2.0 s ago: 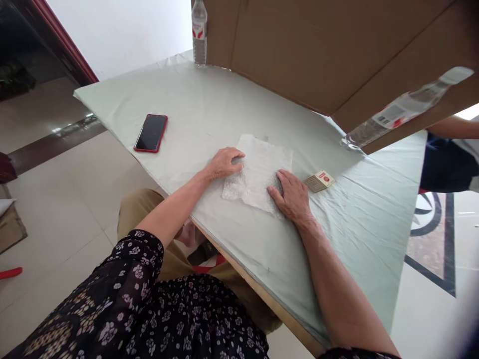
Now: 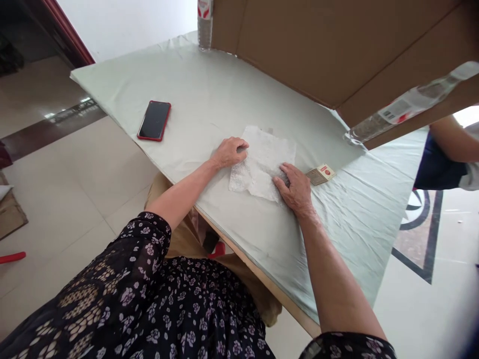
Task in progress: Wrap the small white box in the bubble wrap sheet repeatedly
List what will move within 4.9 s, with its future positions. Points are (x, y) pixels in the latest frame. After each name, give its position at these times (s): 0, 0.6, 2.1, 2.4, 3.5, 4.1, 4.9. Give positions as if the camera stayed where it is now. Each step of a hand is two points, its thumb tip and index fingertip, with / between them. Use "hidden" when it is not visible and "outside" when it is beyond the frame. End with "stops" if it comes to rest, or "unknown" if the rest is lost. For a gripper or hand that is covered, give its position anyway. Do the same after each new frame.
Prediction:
small white box with red logo: (321, 176) (321, 176) (321, 176) (321, 176) (279, 159) (264, 166) (268, 165)
bubble wrap sheet: (263, 164) (263, 164) (263, 164) (263, 164) (263, 164) (263, 164) (275, 165)
left hand: (242, 153)/(247, 151) (242, 153)/(247, 151) (242, 153)/(247, 151) (243, 154)/(248, 151) (239, 164)/(253, 151) (239, 165)/(252, 153) (251, 173)/(255, 175)
right hand: (275, 177)/(277, 166) (275, 177)/(276, 166) (274, 178)/(277, 167) (274, 179)/(277, 166) (269, 164)/(276, 148) (261, 173)/(264, 153) (283, 165)/(280, 150)

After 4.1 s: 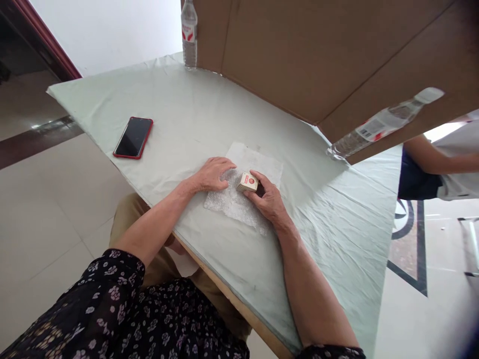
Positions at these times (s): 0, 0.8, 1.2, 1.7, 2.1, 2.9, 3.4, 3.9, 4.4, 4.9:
small white box with red logo: (248, 183) (250, 184) (251, 183) (251, 184) (248, 190) (248, 191) (242, 193) hidden hidden hidden
bubble wrap sheet: (245, 187) (257, 187) (262, 177) (259, 175) (255, 178) (255, 178) (255, 177) (247, 178) (249, 180) (261, 179)
left hand: (223, 182)/(236, 170) (233, 192)/(237, 194) (243, 174)/(243, 177) (249, 179)/(243, 179) (249, 187)/(239, 186) (248, 186)/(239, 186) (243, 184)/(240, 186) (222, 179)/(216, 167) (227, 184)/(217, 180) (238, 183)/(236, 179)
right hand: (244, 191)/(247, 171) (264, 185)/(262, 168) (264, 183)/(267, 184) (262, 183)/(263, 186) (259, 190)/(263, 193) (260, 188)/(263, 194) (249, 194)/(241, 193) (240, 195)/(237, 191) (239, 194)/(238, 192) (240, 196)/(239, 187)

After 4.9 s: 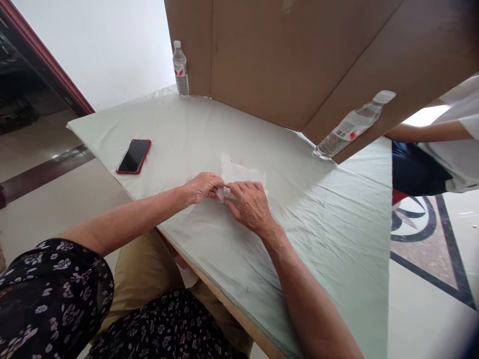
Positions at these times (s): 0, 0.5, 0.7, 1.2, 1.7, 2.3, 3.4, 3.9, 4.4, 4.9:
bubble wrap sheet: (241, 181) (246, 183) (244, 187) (247, 189) (248, 188) (238, 183) (241, 183) (240, 181) (238, 193) (235, 200)
left hand: (224, 187)/(221, 184) (230, 195)/(234, 195) (232, 194)/(235, 193) (233, 197)/(235, 197) (235, 199)/(236, 201) (233, 195)/(236, 183) (236, 196)/(243, 193) (236, 196)/(238, 189) (238, 195)/(238, 188) (223, 205)/(237, 192)
right hand: (228, 199)/(226, 191) (241, 199)/(235, 202) (251, 192)/(247, 194) (254, 196)/(271, 187) (246, 189)/(261, 176) (241, 197)/(247, 174) (239, 175)/(243, 176) (239, 170)/(240, 170) (239, 191)/(236, 191) (237, 209)/(232, 196)

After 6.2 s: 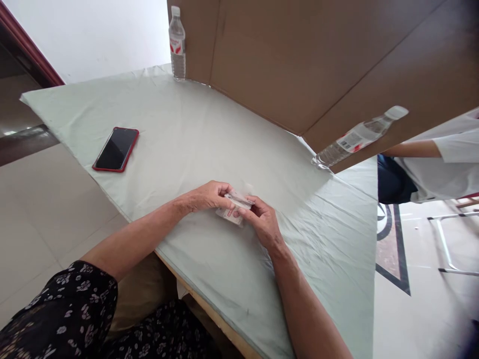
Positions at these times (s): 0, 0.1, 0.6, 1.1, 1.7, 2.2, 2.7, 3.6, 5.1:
small white box with red logo: (235, 212) (235, 213) (236, 211) (236, 212) (236, 205) (234, 202) stops
left hand: (233, 206)/(236, 201) (233, 207)/(236, 202) (236, 205)/(243, 202) (237, 206)/(243, 202) (237, 195)/(239, 197) (233, 191)/(236, 197) (232, 182)/(235, 188) (232, 193)/(235, 182) (228, 195)/(235, 186)
right hand: (238, 208)/(237, 200) (237, 208)/(237, 201) (241, 205)/(244, 191) (246, 186)/(242, 187) (242, 195)/(238, 195) (245, 203)/(243, 192) (232, 209)/(242, 185) (231, 211)/(240, 185) (231, 211)/(238, 188)

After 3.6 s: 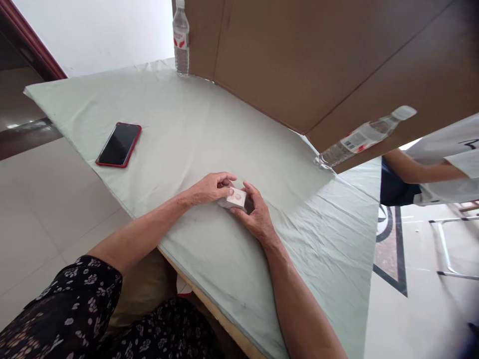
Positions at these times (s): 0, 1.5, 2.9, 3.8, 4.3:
bubble wrap sheet: (234, 198) (236, 200) (239, 196) (236, 193) (246, 187)
left hand: (233, 191)/(237, 180) (230, 192)/(237, 184) (238, 203)/(242, 174) (233, 183)/(240, 176) (237, 193)/(232, 188)
right hand: (231, 209)/(241, 183) (231, 209)/(239, 186) (256, 167)/(253, 169) (236, 187)/(241, 193) (257, 185)/(255, 185)

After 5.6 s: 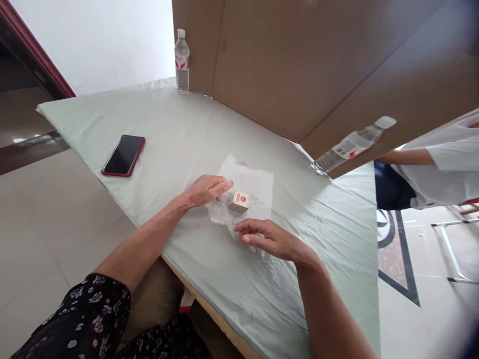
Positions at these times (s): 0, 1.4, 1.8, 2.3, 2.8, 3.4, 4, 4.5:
small white box with red logo: (239, 202) (239, 202) (239, 202) (291, 212) (262, 198) (239, 198) stops
bubble wrap sheet: (243, 200) (234, 200) (234, 201) (234, 201) (234, 201) (234, 201) (234, 201) (241, 189)
left hand: (232, 184)/(228, 191) (224, 219)/(228, 184) (224, 219)/(229, 184) (223, 196)/(229, 181) (222, 203)/(227, 193) (220, 205)/(230, 186) (219, 196)/(230, 187) (236, 201)/(239, 185)
right hand: (244, 235)/(236, 233) (239, 236)/(247, 199) (240, 234)/(245, 200) (287, 216)/(296, 199) (259, 204)/(264, 188) (238, 205)/(240, 189) (237, 228)/(239, 215) (255, 204)/(249, 205)

